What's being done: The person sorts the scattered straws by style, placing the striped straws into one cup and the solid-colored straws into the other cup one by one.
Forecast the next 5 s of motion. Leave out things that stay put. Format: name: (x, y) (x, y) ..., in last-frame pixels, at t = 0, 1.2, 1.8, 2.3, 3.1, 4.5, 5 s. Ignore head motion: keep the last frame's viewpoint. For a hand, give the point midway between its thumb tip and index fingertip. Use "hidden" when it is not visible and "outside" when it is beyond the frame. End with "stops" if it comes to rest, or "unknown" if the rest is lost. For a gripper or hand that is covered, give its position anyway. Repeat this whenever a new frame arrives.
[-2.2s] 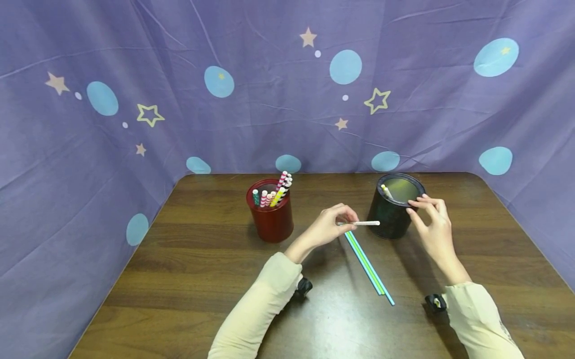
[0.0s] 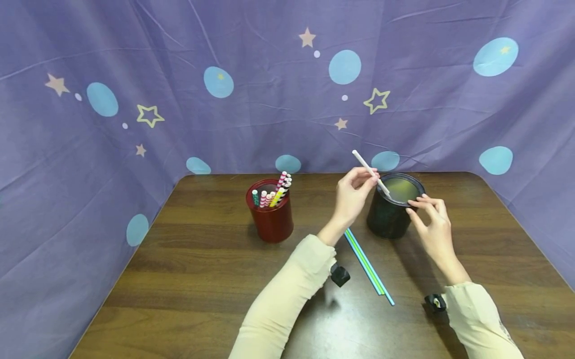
pale pink straw: (372, 175) (386, 191) stops
left hand: (370, 175) (367, 196) (357, 215) (350, 226) (347, 243) (346, 254) (344, 257)

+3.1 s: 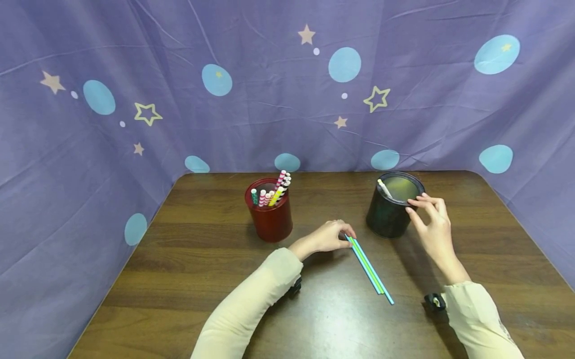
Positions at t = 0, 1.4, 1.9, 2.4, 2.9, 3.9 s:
blue straw: (358, 258) (354, 259) (351, 261) (351, 260) (351, 259) (359, 235)
left hand: (347, 242) (345, 253) (344, 256) (343, 258) (343, 257) (347, 233)

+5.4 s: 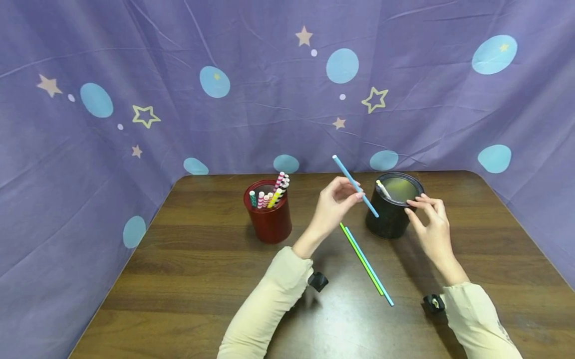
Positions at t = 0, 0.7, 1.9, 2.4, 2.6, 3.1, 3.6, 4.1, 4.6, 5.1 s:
blue straw: (356, 186) (363, 179) (372, 181) (394, 196) stops
left hand: (353, 191) (362, 182) (372, 182) (372, 187) (366, 193) (360, 214) (355, 230) (351, 242) (349, 249) (348, 252)

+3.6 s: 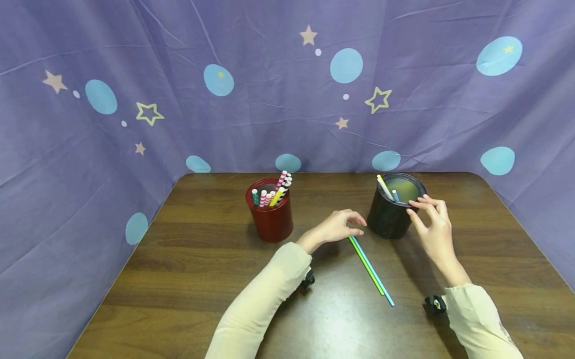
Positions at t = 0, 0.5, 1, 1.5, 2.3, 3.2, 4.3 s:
left hand: (357, 229) (352, 242) (350, 249) (349, 252) (345, 256) (344, 259) (351, 249)

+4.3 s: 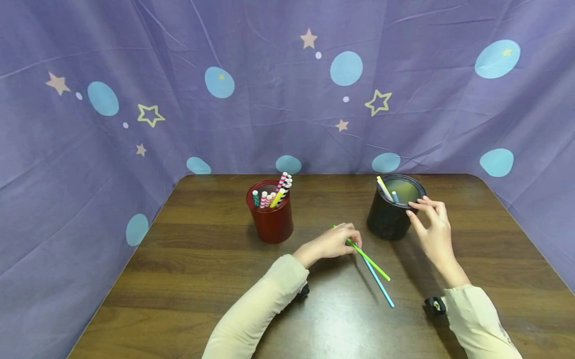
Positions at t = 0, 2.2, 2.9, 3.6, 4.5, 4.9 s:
green straw: (361, 252) (368, 189) (368, 174) (377, 182) (391, 193) (391, 193)
left hand: (351, 251) (365, 193) (366, 176) (375, 182) (375, 192) (368, 206)

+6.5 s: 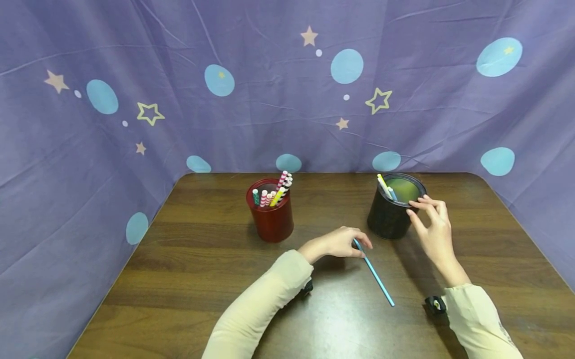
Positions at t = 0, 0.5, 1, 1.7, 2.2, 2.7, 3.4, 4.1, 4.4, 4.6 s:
blue straw: (371, 266) (371, 266) (371, 266) (370, 265) (368, 266) (368, 258) (369, 250) (366, 229) (364, 221) (365, 214)
left hand: (361, 252) (360, 258) (362, 262) (360, 264) (359, 265) (359, 259) (358, 248) (358, 231) (358, 223) (358, 216)

